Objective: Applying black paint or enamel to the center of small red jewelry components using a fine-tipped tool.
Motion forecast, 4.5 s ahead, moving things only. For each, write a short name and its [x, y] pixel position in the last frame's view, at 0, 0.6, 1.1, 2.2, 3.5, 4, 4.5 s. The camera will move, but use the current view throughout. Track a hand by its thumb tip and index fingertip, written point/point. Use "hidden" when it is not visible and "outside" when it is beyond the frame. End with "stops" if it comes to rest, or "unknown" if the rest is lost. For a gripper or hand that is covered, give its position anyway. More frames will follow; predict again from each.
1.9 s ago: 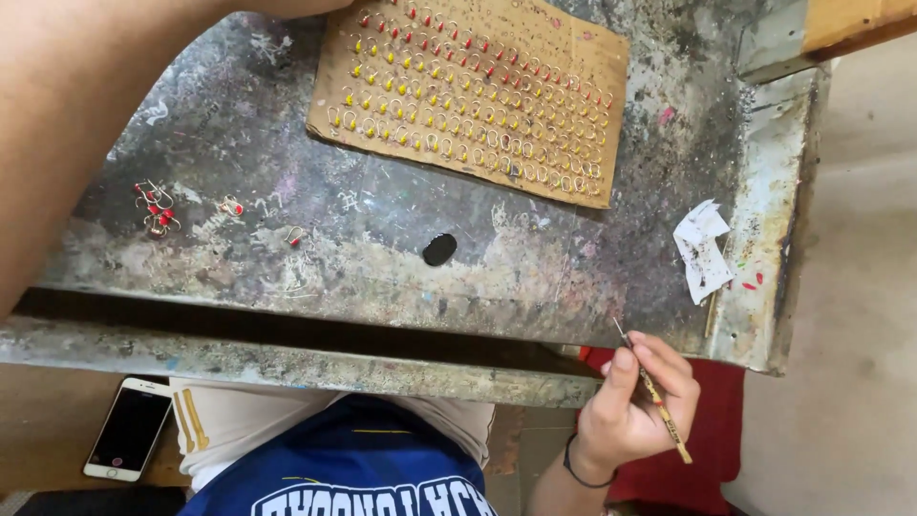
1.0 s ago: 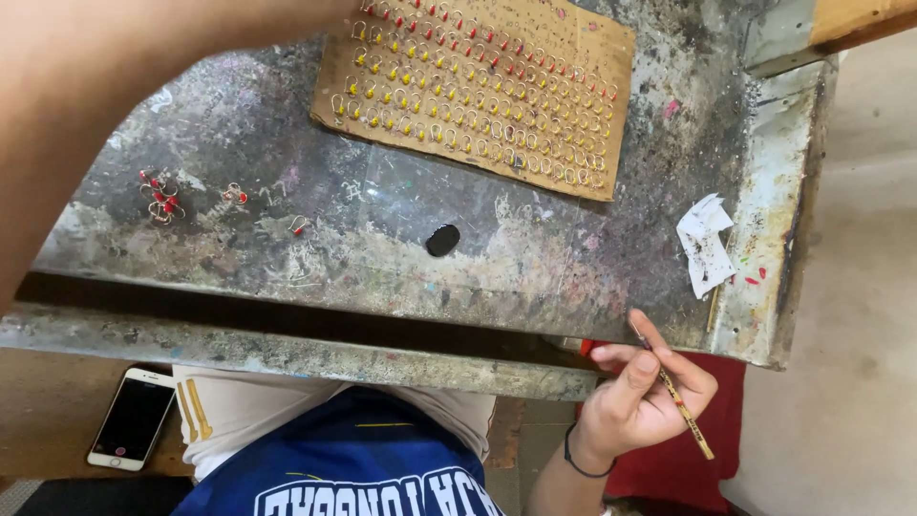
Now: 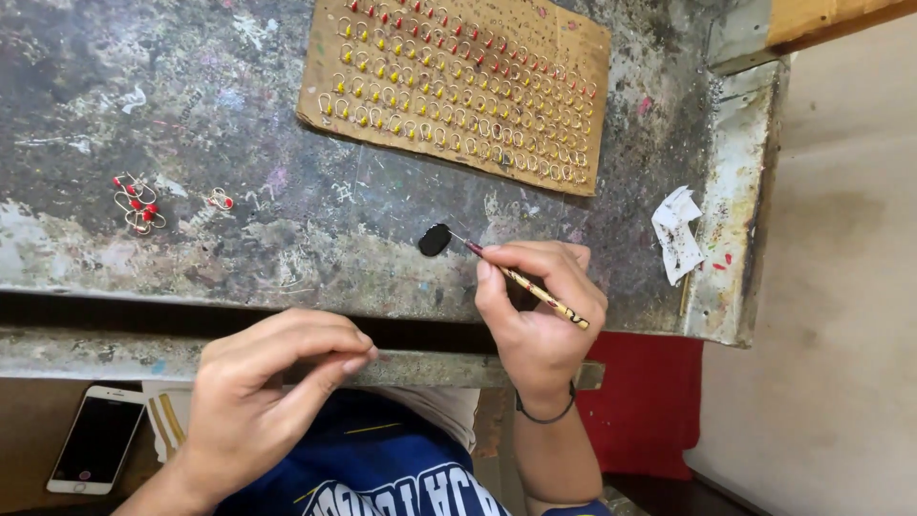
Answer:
fine-tipped paint tool with yellow handle: [527, 284] [525, 283] [482, 399] [457, 385] stops
small red jewelry hook: [375, 351] [375, 346] [375, 333] stops
left hand: [364, 358]/[368, 354] [362, 353]/[368, 355] [356, 342]/[364, 343] stops
right hand: [487, 257]/[487, 260] [487, 257]/[489, 259] [439, 372]/[456, 371] [404, 358]/[429, 364] stops

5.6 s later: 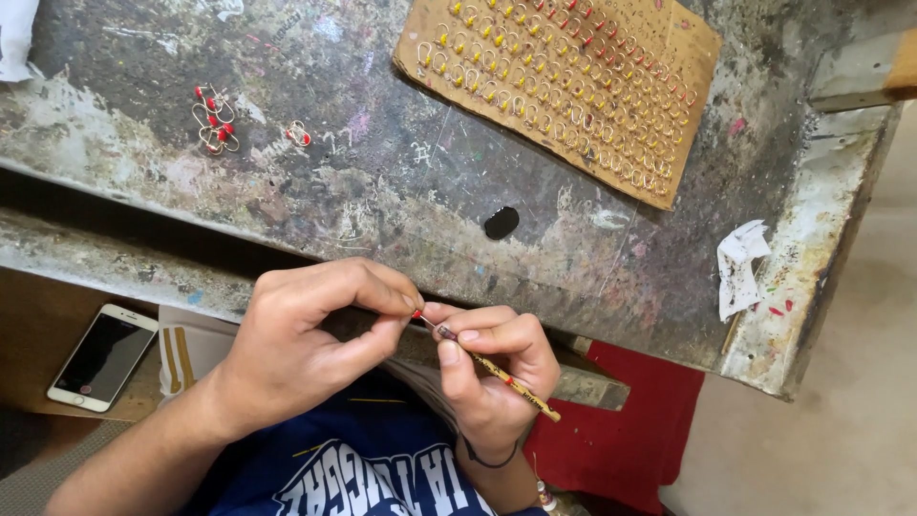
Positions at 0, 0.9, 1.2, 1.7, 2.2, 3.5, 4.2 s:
fine-tipped paint tool with yellow handle: [499, 373] [499, 372] [498, 372] [496, 373] [606, 317] [493, 384] [494, 374]
right hand: [445, 340]/[469, 346] [446, 336]/[469, 345] [446, 339]/[469, 348] [444, 338]/[467, 347] [567, 278]/[578, 272] [444, 350]/[470, 358] [439, 339]/[460, 349]

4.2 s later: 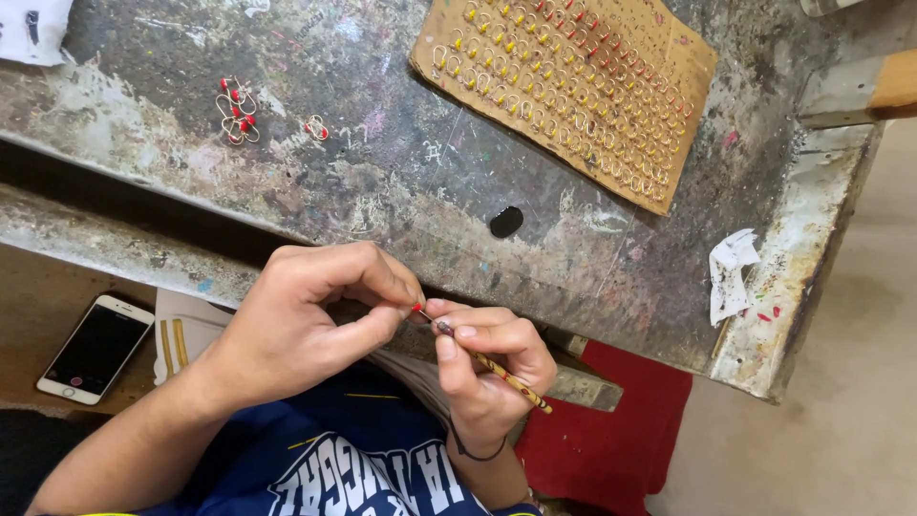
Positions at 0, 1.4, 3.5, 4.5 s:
fine-tipped paint tool with yellow handle: [494, 368] [494, 370] [730, 342] [673, 423]
right hand: [442, 334]/[463, 344] [444, 335]/[465, 344] [725, 303]/[738, 316] [665, 391]/[671, 393]

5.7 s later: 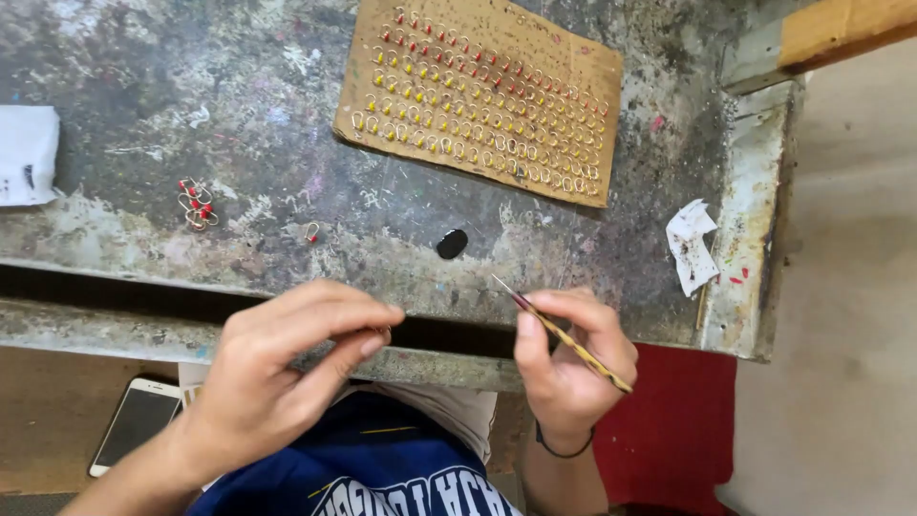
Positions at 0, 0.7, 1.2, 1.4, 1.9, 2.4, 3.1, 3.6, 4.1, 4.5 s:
fine-tipped paint tool with yellow handle: [569, 340] [534, 279] [543, 284] [563, 379] [478, 384] [477, 378] [477, 379] [476, 379] [474, 380] [542, 312]
small red jewelry hook: [387, 331] [410, 354] [399, 345] [403, 333] [406, 329] [406, 327] [408, 327] [407, 328] [405, 329] [397, 332]
left hand: [381, 339]/[397, 322] [395, 363]/[402, 360] [385, 341]/[391, 350] [389, 334]/[389, 342] [394, 330]/[385, 341] [393, 330]/[384, 341] [393, 331]/[384, 339] [393, 330]/[381, 340] [389, 332]/[381, 340] [382, 329]/[381, 341]
right hand: [528, 307]/[541, 299] [498, 260]/[499, 257] [508, 262]/[509, 259] [522, 348]/[538, 345] [432, 356]/[455, 361] [430, 349]/[451, 357] [430, 350]/[450, 357] [430, 351]/[450, 359] [428, 352]/[447, 358] [498, 276]/[501, 277]

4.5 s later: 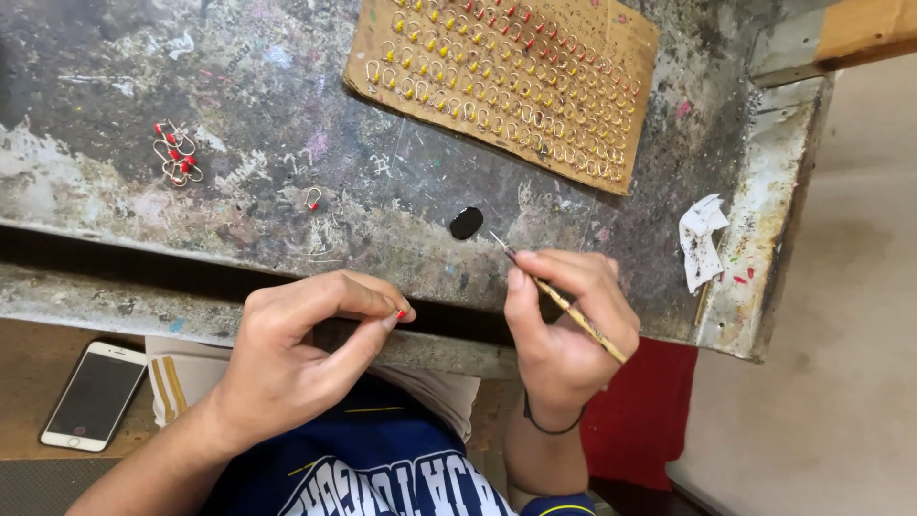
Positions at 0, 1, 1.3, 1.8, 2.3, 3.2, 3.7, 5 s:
fine-tipped paint tool with yellow handle: [563, 304] [492, 370] [487, 364] [487, 362] [488, 362] [485, 365] [481, 366] [551, 277]
right hand: [518, 261]/[521, 263] [438, 340]/[463, 347] [435, 337]/[456, 343] [433, 335]/[455, 342] [433, 334]/[455, 341] [432, 337]/[455, 343] [428, 337]/[451, 345] [517, 245]/[520, 248]

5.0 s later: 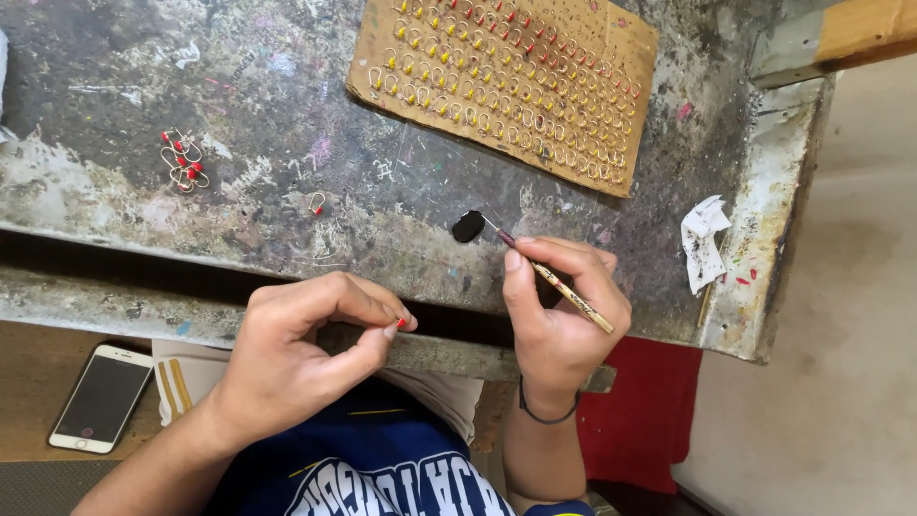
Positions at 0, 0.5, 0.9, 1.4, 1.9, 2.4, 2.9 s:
fine-tipped paint tool with yellow handle: [553, 280] [491, 382] [485, 373] stops
right hand: [519, 248]/[522, 251] [440, 354]/[464, 359] [434, 347]/[456, 353] stops

